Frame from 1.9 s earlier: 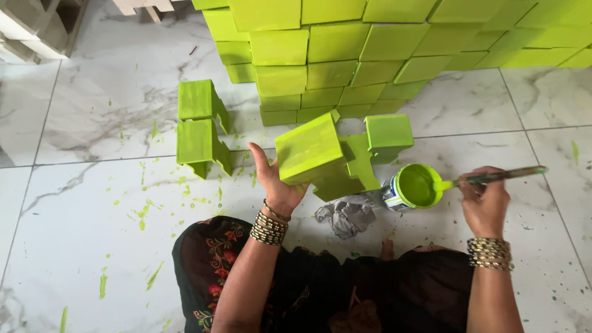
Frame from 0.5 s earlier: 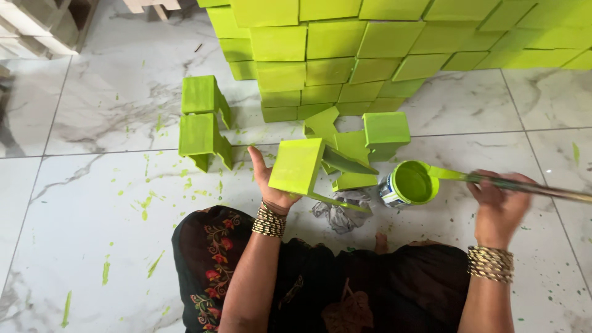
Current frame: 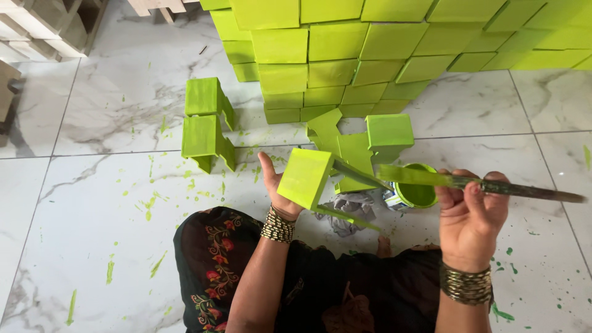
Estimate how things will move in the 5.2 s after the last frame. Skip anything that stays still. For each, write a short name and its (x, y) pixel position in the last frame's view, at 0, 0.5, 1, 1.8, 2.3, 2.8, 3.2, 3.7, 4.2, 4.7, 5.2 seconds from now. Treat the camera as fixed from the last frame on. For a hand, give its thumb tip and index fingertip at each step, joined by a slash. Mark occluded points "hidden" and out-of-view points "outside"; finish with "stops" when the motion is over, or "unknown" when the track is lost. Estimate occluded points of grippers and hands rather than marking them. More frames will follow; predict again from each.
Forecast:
long-handled paintbrush: (481, 185) (461, 209) (456, 226) (488, 218) (453, 172) (471, 169) (509, 177) (496, 188) (462, 204) (460, 218) (455, 224)
left hand: (258, 153)/(312, 150) (260, 156)/(316, 155) (264, 155)/(320, 155) (256, 150)/(316, 149) (265, 153)/(323, 155) (260, 153)/(316, 154) (259, 152)/(315, 151) (260, 158)/(313, 161) (267, 160)/(325, 160) (268, 160)/(326, 160) (261, 157)/(317, 156)
right hand: (472, 187)/(482, 183) (440, 202)/(479, 202) (425, 219)/(469, 215) (478, 220)/(513, 223) (428, 172)/(436, 163) (447, 172)/(456, 165) (469, 179)/(487, 171) (494, 192)/(521, 191) (443, 202)/(480, 199) (429, 211)/(470, 205) (420, 216)/(458, 209)

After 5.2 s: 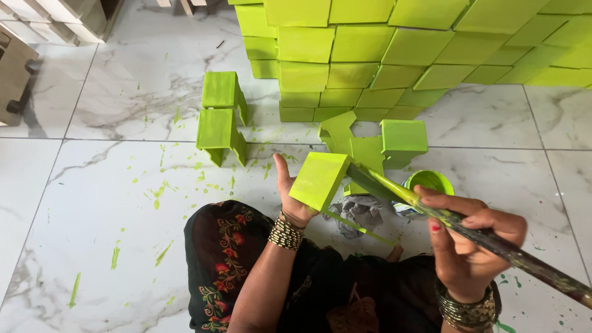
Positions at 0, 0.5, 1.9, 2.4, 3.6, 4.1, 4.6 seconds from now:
lime-green U-shaped wooden piece: (328, 185) (330, 185) (317, 184) (311, 182) (327, 172) stops
long-handled paintbrush: (471, 231) (471, 236) (500, 234) (495, 233) (435, 266) (436, 270) (417, 271)
left hand: (274, 154)/(330, 156) (275, 154)/(333, 156) (261, 154)/(311, 170) (256, 153)/(305, 170) (269, 150)/(325, 146) (266, 150)/(321, 145) (268, 152)/(326, 148)
right hand: (435, 221)/(475, 217) (429, 220)/(469, 214) (486, 225)/(526, 232) (476, 224)/(512, 229) (406, 256)/(438, 252) (403, 260)/(431, 254) (401, 271)/(430, 270)

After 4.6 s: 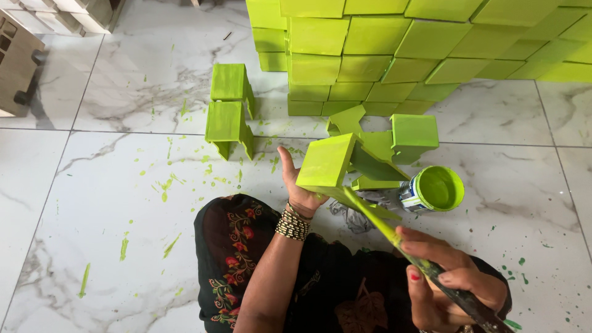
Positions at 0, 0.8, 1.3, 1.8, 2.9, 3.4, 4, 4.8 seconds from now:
lime-green U-shaped wooden piece: (335, 167) (328, 162) (323, 158) (327, 146) (319, 141) (326, 149) (327, 151) (352, 152)
long-handled paintbrush: (429, 266) (449, 274) (503, 253) (501, 254) (506, 184) (495, 185) (525, 198) (454, 212)
left hand: (276, 146)/(335, 142) (266, 144)/(320, 138) (261, 143)/(319, 141) (257, 136)/(312, 126) (260, 124)/(313, 118) (261, 131)/(315, 125) (252, 130)/(312, 122) (273, 134)/(335, 126)
right hand: (412, 266)/(444, 266) (433, 268)/(467, 268) (491, 243)/(530, 253) (480, 241)/(513, 249) (469, 175)/(483, 175) (467, 181)/(474, 176) (524, 194)/(543, 198) (424, 186)/(449, 191)

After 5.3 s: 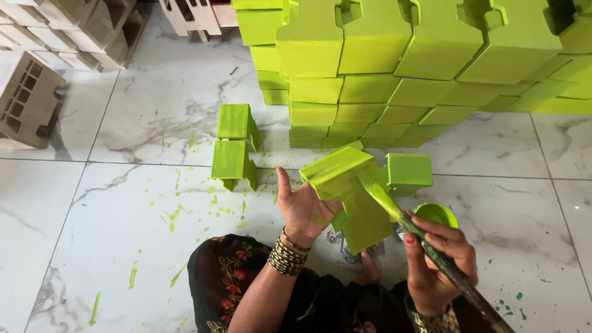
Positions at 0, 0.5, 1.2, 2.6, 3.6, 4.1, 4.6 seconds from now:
lime-green U-shaped wooden piece: (352, 188) (355, 187) (361, 186) (364, 190) (364, 182) (365, 187) (365, 188)
long-handled paintbrush: (435, 255) (427, 254) (414, 252) (421, 261) (420, 288) (427, 283) (435, 279)
left hand: (275, 170)/(338, 164) (284, 167)/(345, 162) (291, 164)/(353, 159) (287, 160)/(356, 162) (290, 156)/(353, 155) (289, 158)/(356, 159) (290, 160)/(354, 160)
right hand: (409, 234)/(433, 235) (408, 242)/(431, 243) (400, 247)/(424, 248) (409, 256)/(434, 260) (399, 270)/(419, 275) (404, 260)/(423, 266) (410, 250)/(433, 258)

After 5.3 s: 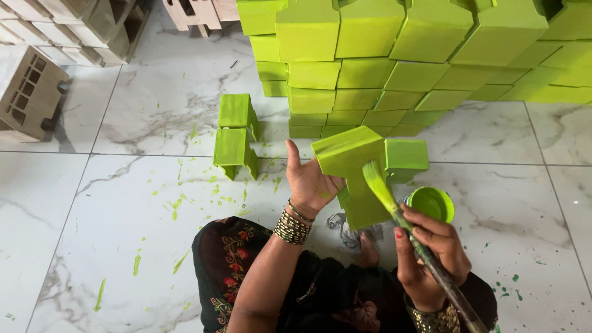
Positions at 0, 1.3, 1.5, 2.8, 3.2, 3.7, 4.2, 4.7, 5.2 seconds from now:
lime-green U-shaped wooden piece: (357, 166) (337, 176) (338, 177) (336, 176) (339, 176) (334, 173) (334, 176) (335, 175) (342, 175)
long-handled paintbrush: (423, 250) (444, 277) (432, 277) (436, 286) (423, 286) (441, 285) (486, 217) (497, 217) (493, 238)
left hand: (283, 142)/(348, 143) (286, 147)/(327, 145) (280, 148)/(329, 146) (279, 146)/(330, 148) (294, 164)/(323, 147) (279, 148)/(331, 154) (279, 152)/(330, 157) (277, 151)/(327, 151) (283, 151)/(328, 147)
right hand: (399, 227)/(418, 231) (431, 267)/(452, 274) (419, 268)/(439, 272) (415, 274)/(434, 274) (404, 271)/(422, 273) (414, 267)/(432, 268) (452, 210)/(460, 205) (469, 210)/(474, 207) (487, 229)/(494, 233)

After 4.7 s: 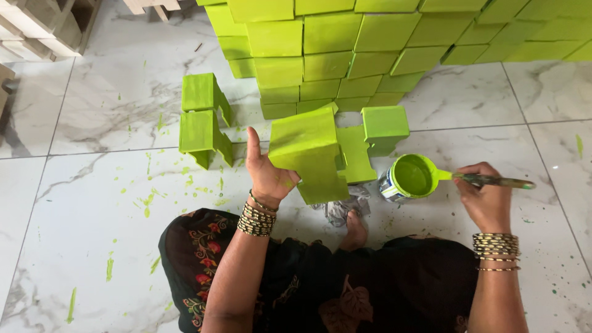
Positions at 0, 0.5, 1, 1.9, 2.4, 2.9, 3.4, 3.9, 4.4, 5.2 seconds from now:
lime-green U-shaped wooden piece: (312, 151) (320, 150) (319, 141) (317, 134) (311, 132) (307, 134) (301, 126) (296, 122) (300, 126) (307, 137)
long-handled paintbrush: (483, 179) (480, 200) (438, 226) (411, 246) (373, 243) (370, 246) (367, 250) (363, 243) (414, 242) (462, 239)
left hand: (248, 131)/(301, 127) (253, 131)/(303, 122) (256, 135)/(305, 117) (249, 144)/(310, 111) (250, 154)/(310, 113) (265, 170)/(320, 125) (246, 161)/(304, 113) (236, 155)/(290, 105) (212, 140)/(278, 101) (218, 136)/(285, 112)
right hand: (454, 176)/(459, 172) (473, 192)/(481, 195) (398, 205)/(419, 202) (396, 235)/(418, 237) (359, 239)/(377, 244) (353, 236)/(373, 241) (352, 237)/(368, 244) (350, 236)/(367, 241) (403, 233)/(426, 234) (445, 226)/(464, 232)

